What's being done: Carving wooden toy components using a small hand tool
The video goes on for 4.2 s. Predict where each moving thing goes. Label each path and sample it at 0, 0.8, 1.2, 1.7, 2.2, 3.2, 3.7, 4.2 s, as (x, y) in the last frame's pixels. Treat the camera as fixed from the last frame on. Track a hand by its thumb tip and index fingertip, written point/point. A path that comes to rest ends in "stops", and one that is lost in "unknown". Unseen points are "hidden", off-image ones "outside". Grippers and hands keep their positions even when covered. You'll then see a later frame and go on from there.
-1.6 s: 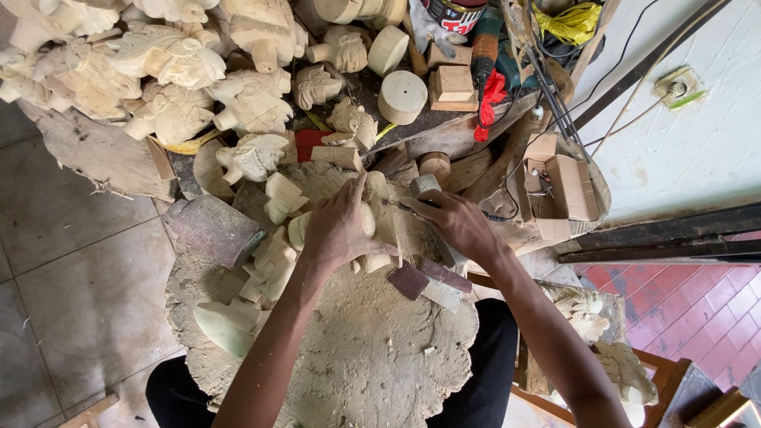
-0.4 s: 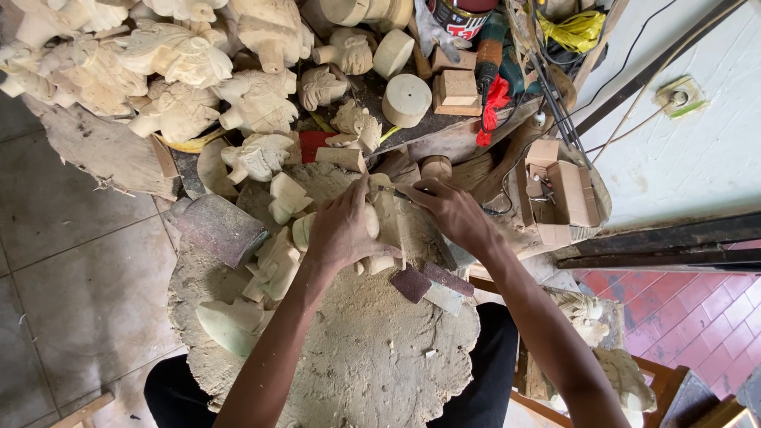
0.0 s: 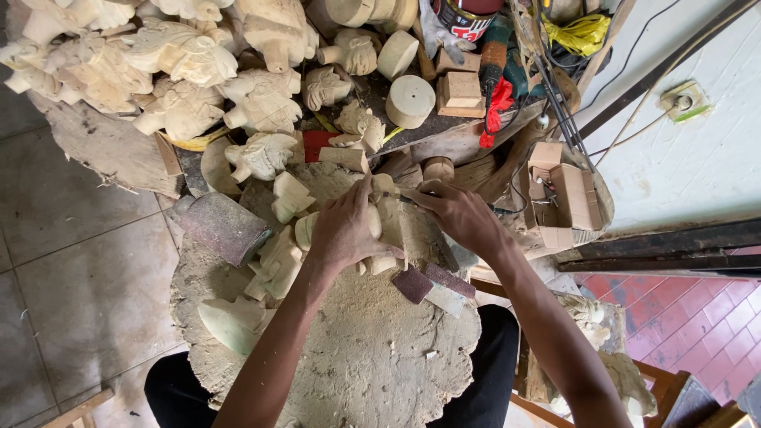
black corded rotary carving tool: (433, 204) (436, 210) (435, 216) (434, 216) (442, 224) stops
left hand: (399, 255)/(370, 172) (399, 255)/(369, 172) (399, 255)/(370, 173) (399, 254)/(371, 171) (384, 227)/(378, 177) (373, 205)/(381, 179) stops
right hand: (419, 206)/(409, 199) (418, 215)/(413, 215) (417, 222)/(412, 224) (419, 226)/(411, 225) (428, 224)/(417, 209) (432, 236)/(424, 221) (433, 231)/(422, 225) (431, 233)/(422, 228)

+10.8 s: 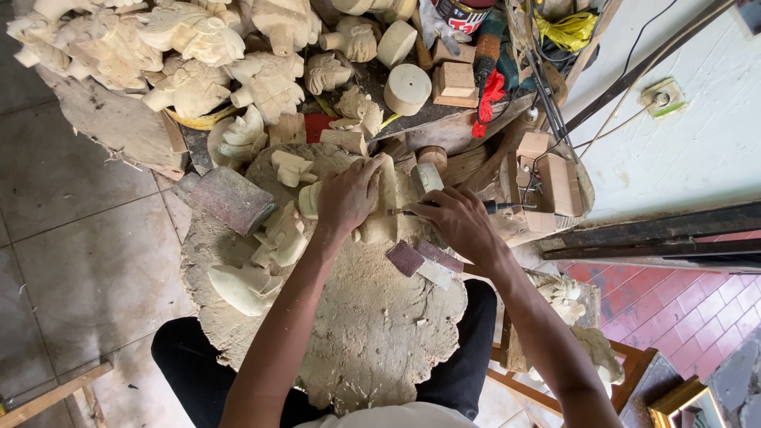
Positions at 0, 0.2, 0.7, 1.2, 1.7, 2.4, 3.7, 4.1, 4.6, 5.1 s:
black corded rotary carving tool: (441, 210) (443, 201) (443, 202) (441, 200) (441, 197) (439, 193) (436, 184) (436, 179) (436, 178) (444, 200)
right hand: (421, 217)/(416, 214) (422, 206)/(419, 203) (423, 208)/(418, 206) (420, 206)/(414, 204) (420, 201)/(414, 199) (417, 202)/(409, 199) (411, 195)/(403, 193) (411, 185)/(404, 180) (410, 184)/(403, 178) (419, 209)/(409, 207)

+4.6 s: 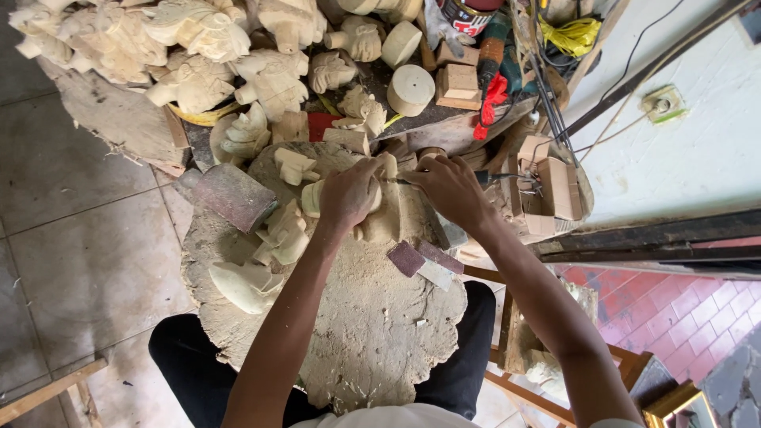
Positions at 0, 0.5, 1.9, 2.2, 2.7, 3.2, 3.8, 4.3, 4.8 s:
pale wooden figure body: (382, 204) (380, 203) (382, 204) (383, 206) (374, 204) (370, 195) stops
black corded rotary carving tool: (440, 180) (447, 201) (447, 216) (442, 212) (444, 224) (448, 234) stops
left hand: (373, 178)/(386, 160) (371, 179)/(386, 160) (372, 179)/(387, 158) (378, 196)/(384, 162) (421, 251)/(371, 197) (395, 246)/(382, 198) (388, 252)/(385, 208) stops
right hand: (414, 185)/(407, 179) (422, 210)/(413, 208) (424, 216)/(413, 215) (424, 216)/(426, 199) (431, 217)/(421, 200) (429, 228)/(419, 209) (418, 226)/(410, 215) stops

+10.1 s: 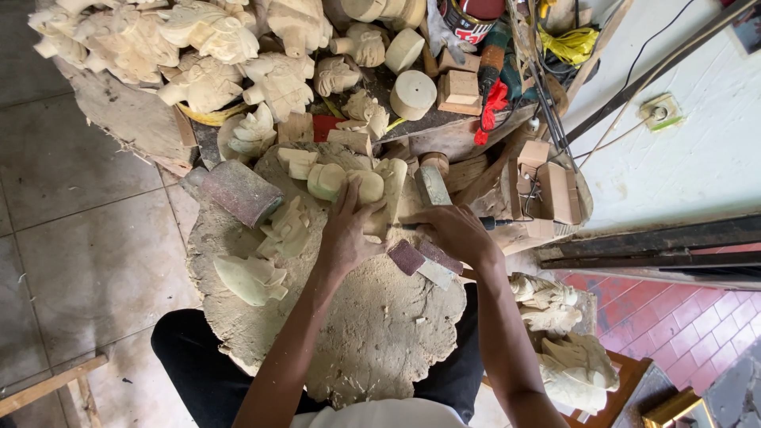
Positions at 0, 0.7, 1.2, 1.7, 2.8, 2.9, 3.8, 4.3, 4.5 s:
black corded rotary carving tool: (442, 225) (440, 232) (438, 235) (440, 229) (441, 226) (441, 224) (442, 218) (441, 201) (442, 205)
right hand: (416, 228)/(405, 226) (416, 234)/(408, 230) (414, 238)/(407, 232) (414, 233)/(407, 228) (415, 230)/(405, 226) (415, 226)/(405, 222) (418, 224)/(411, 223) (416, 204)/(407, 202) (415, 210)/(405, 209)

